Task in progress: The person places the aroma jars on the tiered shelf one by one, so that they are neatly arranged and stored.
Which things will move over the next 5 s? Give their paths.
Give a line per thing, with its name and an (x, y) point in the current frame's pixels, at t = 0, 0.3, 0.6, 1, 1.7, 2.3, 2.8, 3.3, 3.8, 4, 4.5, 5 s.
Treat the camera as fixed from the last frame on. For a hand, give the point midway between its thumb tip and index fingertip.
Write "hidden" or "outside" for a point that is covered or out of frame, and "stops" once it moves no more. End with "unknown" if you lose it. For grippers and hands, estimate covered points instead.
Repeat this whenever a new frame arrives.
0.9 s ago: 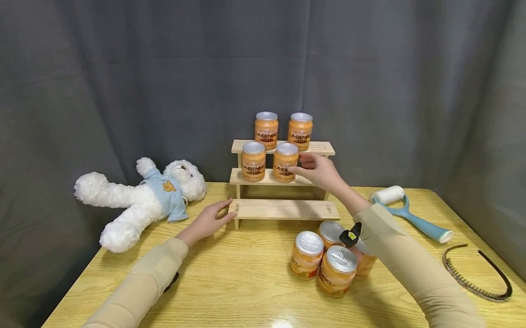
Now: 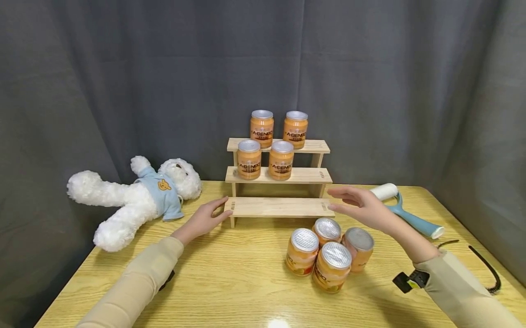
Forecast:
orange aroma jar: (356, 250) (356, 250) (356, 250) (357, 248) (358, 237) (359, 237) (356, 235) (357, 219) (346, 194) (340, 185) (321, 171) (315, 168)
right hand: (326, 196) (336, 211) (344, 228) (348, 230) (348, 219) (355, 223) (351, 222) (355, 206) (345, 181) (338, 173) (322, 158) (317, 154)

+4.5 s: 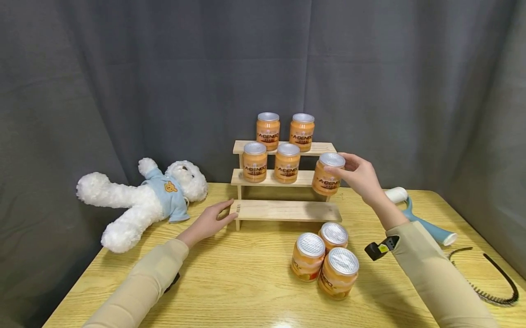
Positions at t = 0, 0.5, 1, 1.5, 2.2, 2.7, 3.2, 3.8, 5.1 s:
orange aroma jar: (328, 174) (322, 171) (319, 166) stops
right hand: (329, 161) (324, 157) (320, 154) (319, 153) (320, 153) (320, 155) (331, 168) (332, 199) (331, 219)

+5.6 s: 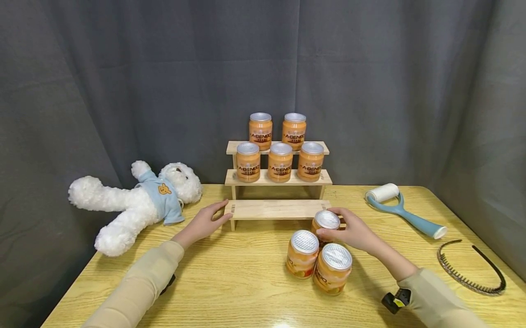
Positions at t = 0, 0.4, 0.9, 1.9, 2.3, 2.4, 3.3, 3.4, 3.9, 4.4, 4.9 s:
orange aroma jar: (325, 229) (323, 229) (324, 223) (296, 194) (273, 193) (267, 192) (245, 196) stops
right hand: (321, 218) (319, 217) (320, 209) (294, 178) (272, 177) (267, 177) (244, 185) (244, 186) (245, 188) (248, 184) (249, 183)

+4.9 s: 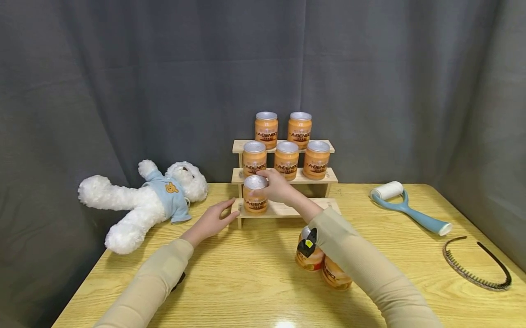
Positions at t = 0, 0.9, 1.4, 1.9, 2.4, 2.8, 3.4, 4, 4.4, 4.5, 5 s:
orange aroma jar: (335, 274) (335, 274) (335, 274) (335, 274) (335, 274) (341, 261) (348, 252) (340, 250) (334, 248) (333, 247) (330, 223)
right hand: (255, 182) (268, 181) (292, 196) (312, 218) (328, 239) (339, 245) (344, 234) (336, 236) (330, 232) (330, 231) (327, 209)

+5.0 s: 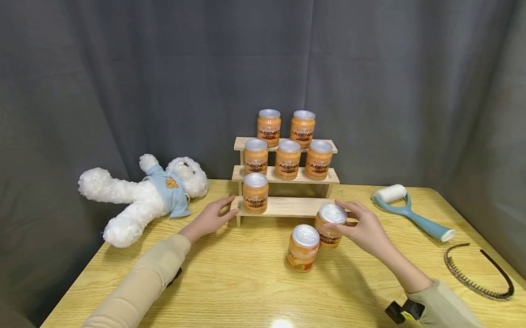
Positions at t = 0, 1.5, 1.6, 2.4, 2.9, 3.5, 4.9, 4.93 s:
orange aroma jar: (330, 225) (292, 196) stops
right hand: (327, 210) (293, 183) (292, 182) (289, 180) (291, 180) (304, 197) (308, 231) (308, 231)

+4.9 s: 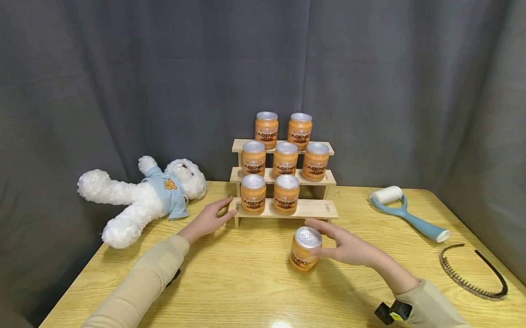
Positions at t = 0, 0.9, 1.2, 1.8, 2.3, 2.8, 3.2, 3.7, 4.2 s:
orange aroma jar: (306, 249) (308, 249) (307, 248) (316, 238) (326, 213) (321, 204) (319, 199) (318, 196) hidden
right hand: (305, 231) (304, 232) (303, 234) (313, 223) (324, 198) (320, 187) (320, 184) (319, 182) unknown

